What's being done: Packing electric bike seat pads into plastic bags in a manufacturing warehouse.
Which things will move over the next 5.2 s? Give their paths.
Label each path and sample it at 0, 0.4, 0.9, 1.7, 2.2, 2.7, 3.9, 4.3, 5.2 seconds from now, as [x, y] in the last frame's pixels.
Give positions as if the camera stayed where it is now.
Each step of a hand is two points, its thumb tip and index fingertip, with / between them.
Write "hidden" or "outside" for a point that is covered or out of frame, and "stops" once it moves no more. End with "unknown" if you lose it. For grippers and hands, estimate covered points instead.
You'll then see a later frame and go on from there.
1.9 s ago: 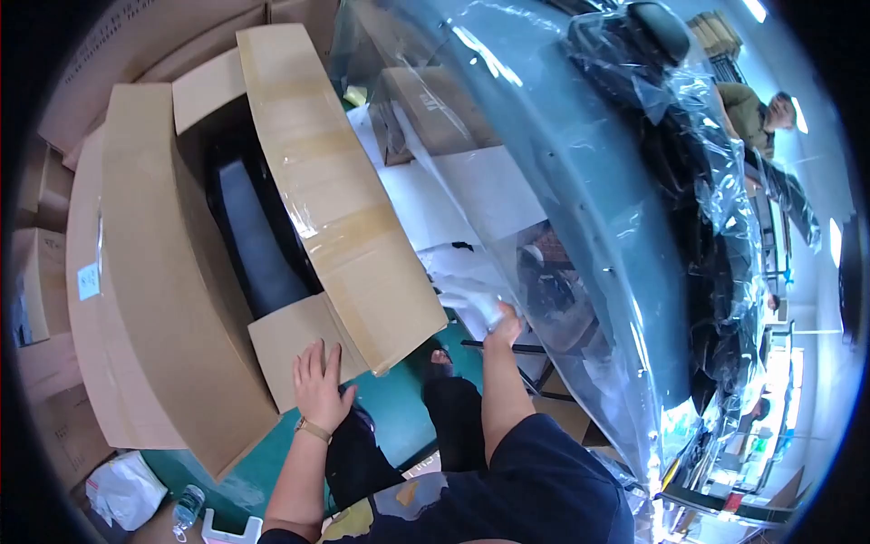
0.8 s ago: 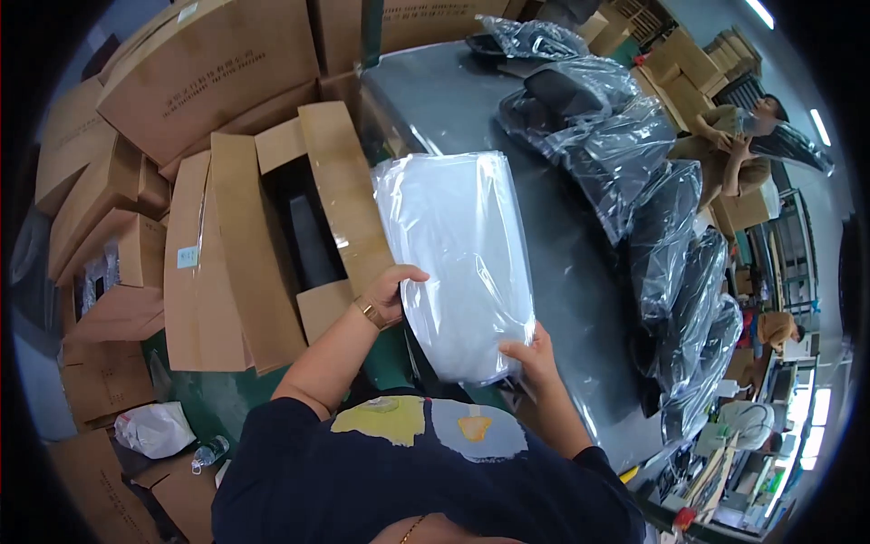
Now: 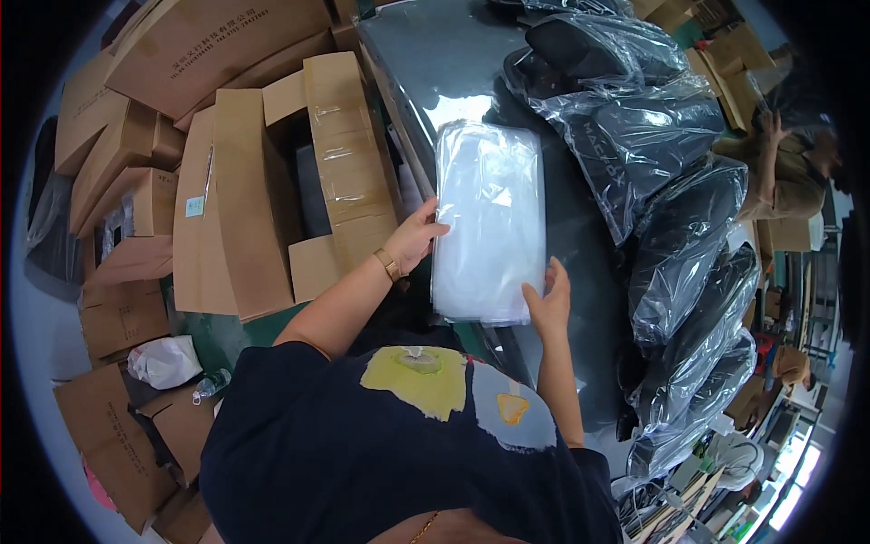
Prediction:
stack of clear plastic bags: [488, 222] [495, 215] [493, 217] [480, 208] [476, 198] [469, 210] [441, 99] [444, 102] [432, 105]
left hand: [450, 228]/[454, 198] [496, 269]/[491, 213] [460, 244]/[453, 230] [416, 188]/[446, 205] [431, 184]/[464, 200] [397, 215]/[426, 229] [410, 21]/outside [453, 83]/[456, 55] [404, 245]/[396, 212]
right hand: [527, 285]/[550, 264] [486, 239]/[523, 218] [512, 229]/[525, 222] [553, 204]/[550, 173] [643, 191]/[620, 145] [651, 260]/[639, 226] [484, 189]/[494, 188] [486, 191]/[495, 190] [477, 174]/[496, 148]

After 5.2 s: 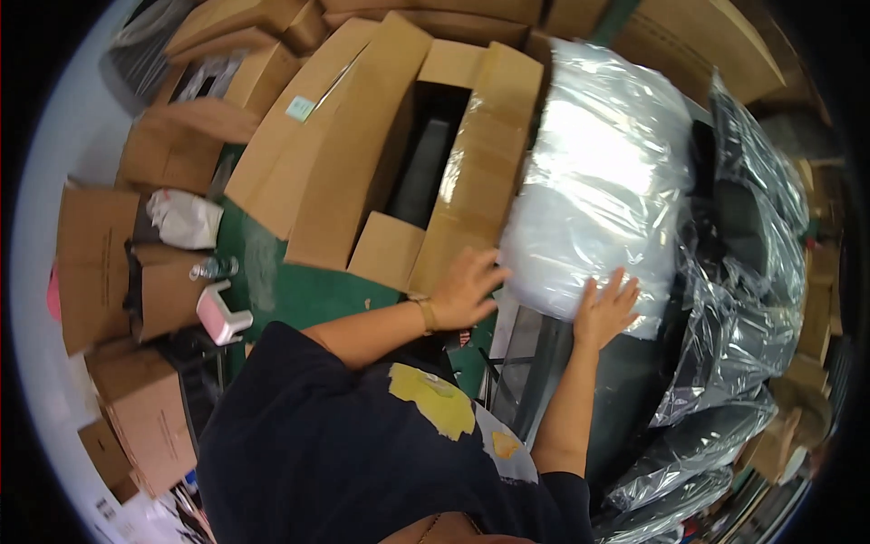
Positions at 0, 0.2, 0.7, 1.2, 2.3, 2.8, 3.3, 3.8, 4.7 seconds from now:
stack of clear plastic bags: [598, 190] [632, 193] stops
black bike seat pad: [427, 163] [427, 163] [427, 163] [432, 161] [286, 133] [349, 258] [443, 338] [682, 473] [555, 422]
left hand: [491, 303]/[505, 271] [413, 265]/[408, 237] [419, 196]/[403, 179] [435, 181]/[412, 175] [170, 158]/[212, 112] [207, 195]/[270, 133] [341, 166]/[400, 148] [508, 410]/[513, 283] [561, 312]/[564, 303]
right hand: [592, 281]/[622, 270] [598, 285]/[627, 273] [617, 314]/[646, 304] [627, 351]/[660, 342] [595, 310]/[621, 299] [566, 398]/[565, 360] [494, 467]/[560, 472] [561, 494]/[569, 471] [547, 481]/[564, 448]

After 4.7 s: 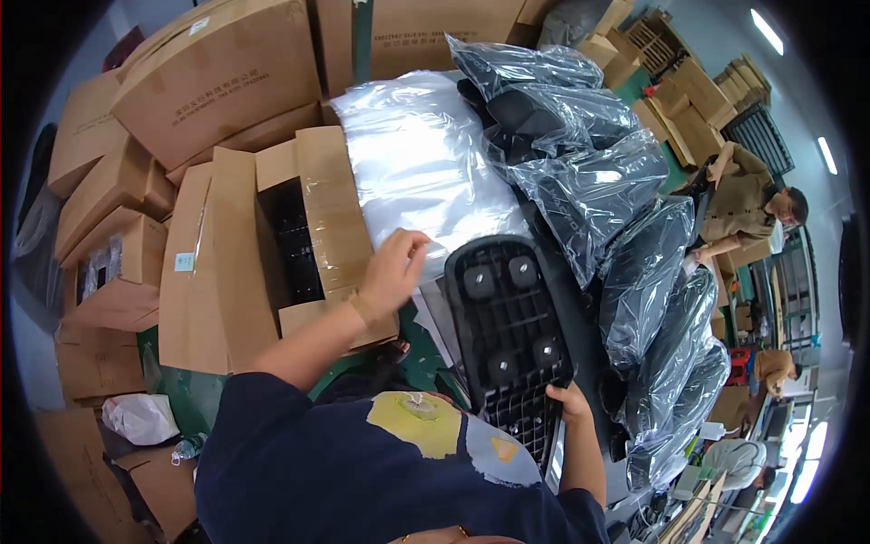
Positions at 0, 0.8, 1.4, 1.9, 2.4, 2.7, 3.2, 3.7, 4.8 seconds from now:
black bike seat pad: [510, 347] [506, 342] [516, 348] [512, 314] [516, 290] [514, 253] stops
clear plastic bag: [421, 166] [421, 166] [427, 172] [425, 170] [434, 138] [451, 167] [443, 175] [419, 124] [462, 176]
left hand: [429, 258]/[427, 251] [462, 201]/[451, 202] [465, 241]/[456, 237] [463, 196]/[456, 209] [404, 93]/[404, 105] [460, 208]/[472, 219] [388, 202]/[382, 205] [312, 160]/[321, 151] [419, 202]/[408, 207]
right hand: [548, 393]/[540, 364] [552, 383]/[551, 369] [554, 386]/[550, 373] [556, 357]/[549, 345] [568, 309]/[581, 292] [466, 225]/[483, 229] [497, 185]/[507, 182] [493, 94]/[502, 100] [510, 217]/[506, 220]

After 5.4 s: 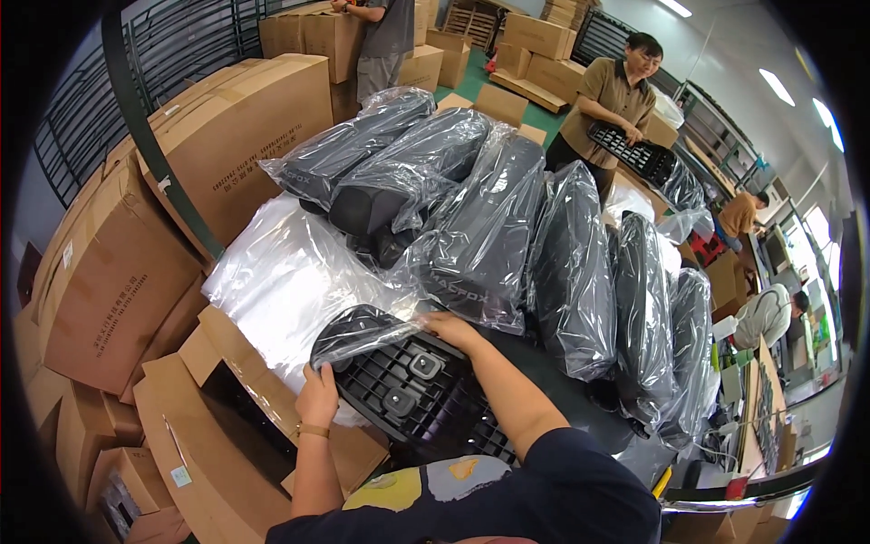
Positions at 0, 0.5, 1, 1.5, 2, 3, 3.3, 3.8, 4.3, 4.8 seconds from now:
black bike seat pad: [415, 388] [454, 405] [447, 406] [408, 330] [453, 303] [483, 216] stops
clear plastic bag: [343, 302] [359, 313] [360, 315] [362, 258] [439, 288] [511, 220] [481, 215] stops
black bike seat pad: hidden hidden hidden hidden hidden [275, 422] [275, 422] [305, 404] [263, 406] [169, 415]
left hand: [327, 364]/[314, 364] [364, 376]/[363, 360] [412, 374]/[415, 365] [505, 378]/[520, 357] [583, 435]/[592, 426] [330, 492]/[326, 484] [307, 466]/[305, 463] [332, 433]/[332, 434] [300, 448]/[295, 448] [218, 470]/[208, 464]
right hand: [423, 317]/[419, 323] [548, 446]/[552, 441] [549, 480]/[543, 464] [515, 465]/[511, 435] [515, 429]/[511, 401] [510, 318]/[512, 306] [412, 407]/[418, 409] [443, 412]/[453, 418] [431, 407]/[439, 415] [394, 429]/[393, 422]

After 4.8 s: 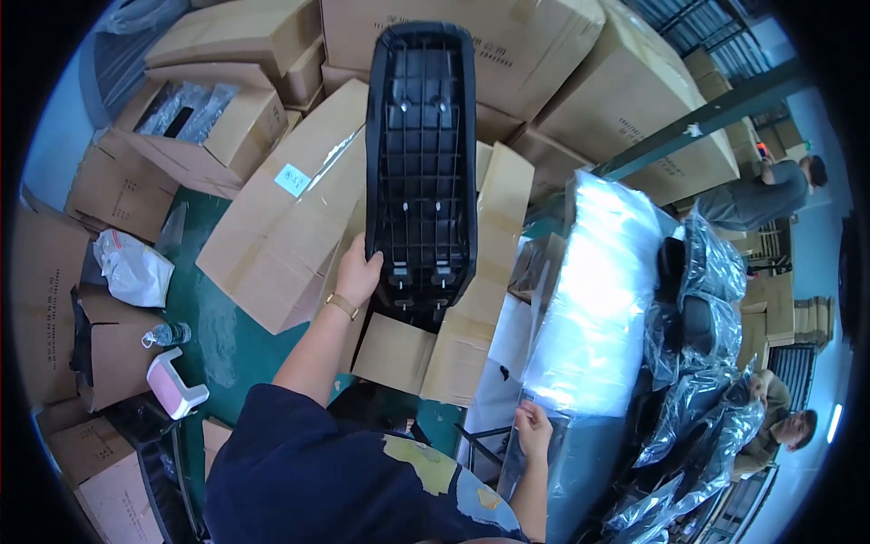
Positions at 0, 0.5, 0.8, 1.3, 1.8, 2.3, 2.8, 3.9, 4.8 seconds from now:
black bike seat pad: [421, 170] [508, 284] [570, 362] [601, 425] [543, 474] [558, 499] [543, 507] [513, 523] [506, 505]
left hand: [377, 253]/[374, 235] [466, 368]/[468, 330] [520, 310]/[543, 285] [601, 407]/[620, 329] [532, 411]/[551, 399] [511, 449]/[515, 432] [487, 483]/[482, 473] [454, 506]/[439, 494] [470, 487]/[474, 475]
right hand: [521, 412]/[523, 407] [549, 443]/[561, 411] [552, 500]/[545, 470] [519, 524]/[511, 506] [505, 543]/[500, 533] [548, 537]/[542, 516] [521, 501]/[503, 460] [492, 520]/[483, 472] [488, 508]/[482, 472]

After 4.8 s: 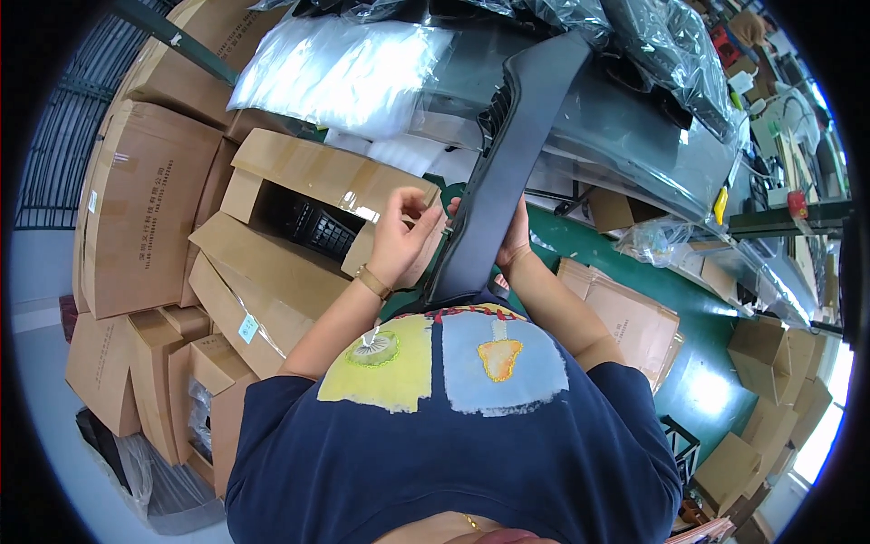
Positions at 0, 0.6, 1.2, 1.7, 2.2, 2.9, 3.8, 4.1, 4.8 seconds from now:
black bike seat pad: [506, 166] [490, 179] [495, 192] [498, 187] [471, 149] [425, 153] [466, 151] [470, 142] [478, 136]
left hand: [436, 208]/[432, 201] [421, 241]/[439, 229] [415, 257]/[431, 214] [413, 259]/[428, 213] [402, 246]/[436, 237] [372, 222]/[406, 219] [426, 209]/[452, 198] [449, 211]/[474, 191] [462, 199]/[469, 203]
right hand: [524, 185]/[469, 188] [521, 213]/[495, 203] [506, 257]/[505, 239] [502, 274]/[501, 243] [491, 202]/[465, 187] [464, 157]/[427, 164] [526, 179]/[481, 183] [493, 199]/[466, 202] [509, 188]/[473, 186]

